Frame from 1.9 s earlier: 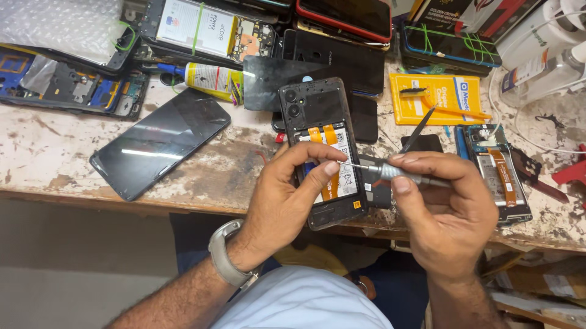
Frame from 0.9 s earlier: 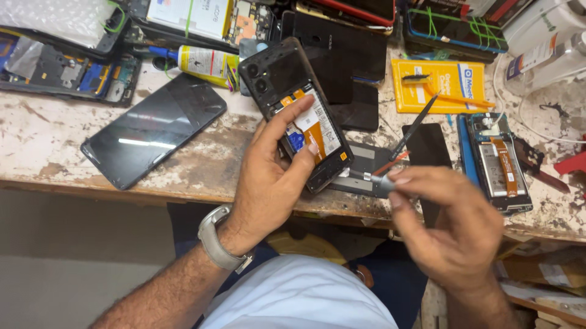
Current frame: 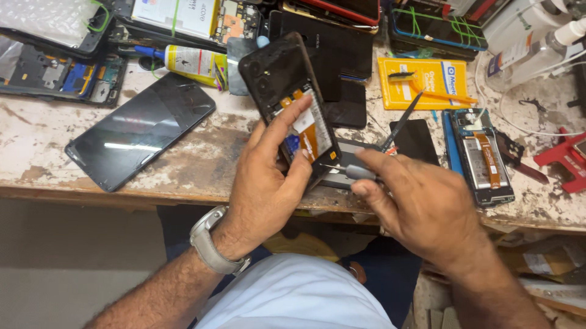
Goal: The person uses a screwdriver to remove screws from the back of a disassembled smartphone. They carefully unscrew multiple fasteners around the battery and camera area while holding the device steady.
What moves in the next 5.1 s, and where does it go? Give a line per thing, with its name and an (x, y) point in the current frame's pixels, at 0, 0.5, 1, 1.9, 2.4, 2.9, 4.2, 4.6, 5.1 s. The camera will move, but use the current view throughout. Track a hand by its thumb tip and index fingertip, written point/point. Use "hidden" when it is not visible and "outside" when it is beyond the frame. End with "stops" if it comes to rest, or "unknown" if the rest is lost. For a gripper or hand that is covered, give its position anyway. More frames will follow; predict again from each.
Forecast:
opened black smartphone with white battery and orange cables: (290, 110) (299, 101) (304, 86) (293, 81) (270, 65) (268, 88) (274, 167) (274, 166) (215, 126)
small silver precision screwdriver: (368, 175) (377, 173) (382, 159) (377, 152) (363, 135) (392, 141) (336, 204) (342, 201) (316, 215)
left hand: (303, 152)/(305, 95) (311, 146)/(313, 87) (319, 133)/(321, 72) (308, 131)/(307, 63) (288, 119)/(289, 47) (282, 126)/(275, 65) (285, 184)/(290, 178) (282, 187)/(289, 164) (234, 175)/(219, 108)
right hand: (358, 188)/(362, 154) (371, 199)/(378, 165) (379, 172)/(397, 152) (367, 159)/(382, 135) (347, 148)/(356, 118) (379, 143)/(387, 129) (329, 207)/(347, 196) (332, 208)/(350, 195) (314, 221)/(320, 211)

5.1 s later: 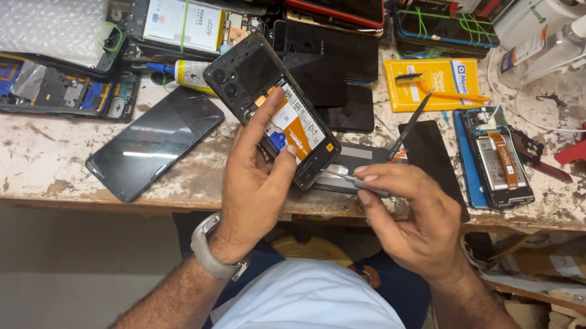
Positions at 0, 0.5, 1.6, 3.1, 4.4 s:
opened black smartphone with white battery and orange cables: (273, 111) (267, 112) (265, 108) (238, 125) (269, 150)
small silver precision screwdriver: (368, 186) (350, 194) (351, 189) (364, 160) (385, 168)
left hand: (290, 154)/(275, 93) (283, 160)/(278, 99) (282, 153)/(277, 85) (257, 152)/(246, 107) (285, 162)/(289, 150)
right hand: (364, 193)/(374, 180) (345, 207)/(351, 198) (353, 208)/(359, 183) (358, 163)/(363, 154) (379, 170)/(386, 161)

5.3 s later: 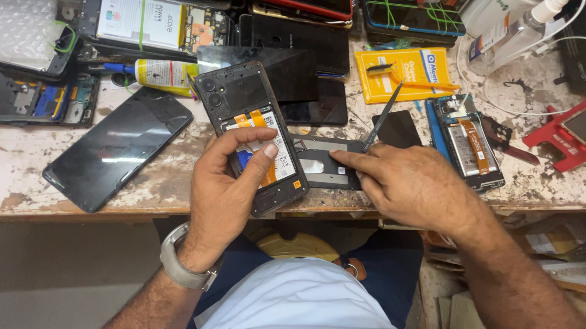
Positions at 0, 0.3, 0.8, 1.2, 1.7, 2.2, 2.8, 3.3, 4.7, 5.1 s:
opened black smartphone with white battery and orange cables: (252, 137) (246, 138) (258, 146) (289, 167) (286, 166) (289, 173) (293, 171) (292, 172) (242, 148) (250, 125)
small silver precision screwdriver: hidden hidden (381, 160) (356, 181) (359, 191) (358, 198) (362, 193) (364, 191) (336, 206) (335, 215)
left hand: (272, 151)/(273, 137) (266, 151)/(265, 137) (275, 161)/(275, 145) (301, 178)/(306, 167) (298, 180)/(301, 172) (301, 184)/(304, 178) (304, 183)/(307, 176) (305, 188)/(307, 166) (256, 193)/(243, 137) (269, 124)/(258, 84)
right hand: (363, 178)/(333, 148) (368, 189)/(336, 158) (367, 168)/(370, 147) (347, 189)/(345, 166) (347, 198)/(351, 177) (345, 210)/(351, 189) (362, 206)/(368, 193) (364, 207)/(367, 196) (336, 224)/(339, 198) (329, 166)/(329, 141)

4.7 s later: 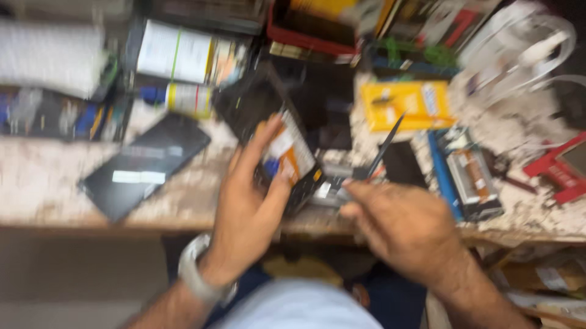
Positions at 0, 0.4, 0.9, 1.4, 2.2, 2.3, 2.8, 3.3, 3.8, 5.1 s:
opened black smartphone with white battery and orange cables: (270, 139) (269, 131) (266, 131) (263, 168) (222, 153) (215, 155) (244, 167) (273, 177) (272, 178) (257, 168)
small silver precision screwdriver: (348, 195) (347, 202) (345, 212) (344, 222) (366, 197) (361, 195) (343, 191) (344, 203) (332, 206) (333, 214)
left hand: (279, 179)/(272, 129) (286, 130)/(278, 95) (283, 138)/(277, 97) (278, 200)/(266, 147) (242, 190)/(221, 142) (233, 186)/(213, 141) (255, 189)/(255, 159) (288, 192)/(292, 183) (282, 189)/(287, 186) (265, 201)/(270, 158)
right hand: (347, 212)/(351, 186) (341, 162)/(342, 138) (332, 147)/(339, 120) (341, 234)/(347, 213) (353, 200)/(376, 189) (351, 196)/(372, 186) (335, 192)/(349, 179) (335, 206)/(359, 198) (322, 211)/(342, 201) (330, 217)/(340, 212)

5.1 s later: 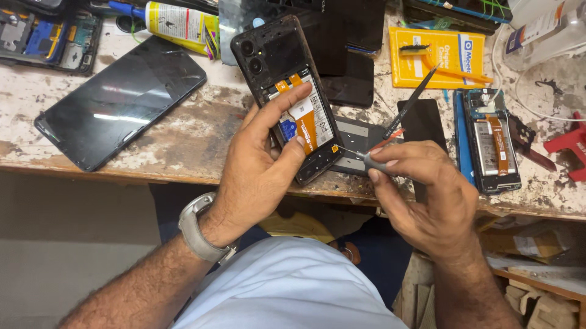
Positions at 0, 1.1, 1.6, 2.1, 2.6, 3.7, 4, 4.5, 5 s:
opened black smartphone with white battery and orange cables: (287, 100) (285, 103) (293, 113) (290, 110) (285, 97) (296, 117) (313, 125) (319, 134) (295, 104)
small silver precision screwdriver: (380, 165) (377, 162) (378, 168) (377, 173) (378, 154) (407, 144) (395, 159) (384, 159) (364, 179)
left hand: (293, 144)/(306, 87) (294, 148)/(304, 87) (303, 161)/(310, 99) (303, 155)/(310, 93) (298, 147)/(301, 82) (311, 139)/(319, 116) (328, 146)/(331, 135) (327, 142)/(334, 138) (297, 145)/(306, 80)
right hand: (372, 169)/(394, 164) (364, 180)/(373, 149) (374, 179)/(382, 158) (367, 190)/(370, 163) (363, 163)/(371, 132) (391, 148)/(410, 135) (381, 166)/(409, 151) (374, 164)/(401, 154) (368, 187)/(387, 173)

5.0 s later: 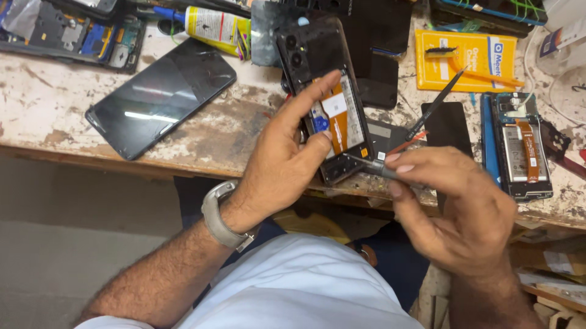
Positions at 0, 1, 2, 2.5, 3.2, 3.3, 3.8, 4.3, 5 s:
opened black smartphone with white battery and orange cables: (323, 99) (319, 95) (317, 88) (322, 81) (271, 82) (276, 91) (294, 100) (331, 119) (335, 128)
small silver precision screwdriver: (389, 173) (372, 179) (371, 173) (398, 161) (431, 146) (422, 140) (409, 125) (412, 144) (405, 149)
left hand: (322, 139)/(335, 76) (316, 139)/(324, 73) (321, 130)/(324, 59) (324, 126)/(329, 55) (282, 113)/(266, 63) (288, 119)/(275, 68) (312, 120)/(312, 87) (347, 135)/(353, 121) (343, 134)/(352, 131)
right hand: (392, 182)/(413, 167) (374, 202)/(386, 173) (371, 196)/(375, 157) (370, 185)/(361, 160) (429, 148)/(438, 135) (416, 142)/(423, 130) (402, 124)/(408, 110) (412, 149)/(428, 134) (406, 157)/(424, 147)

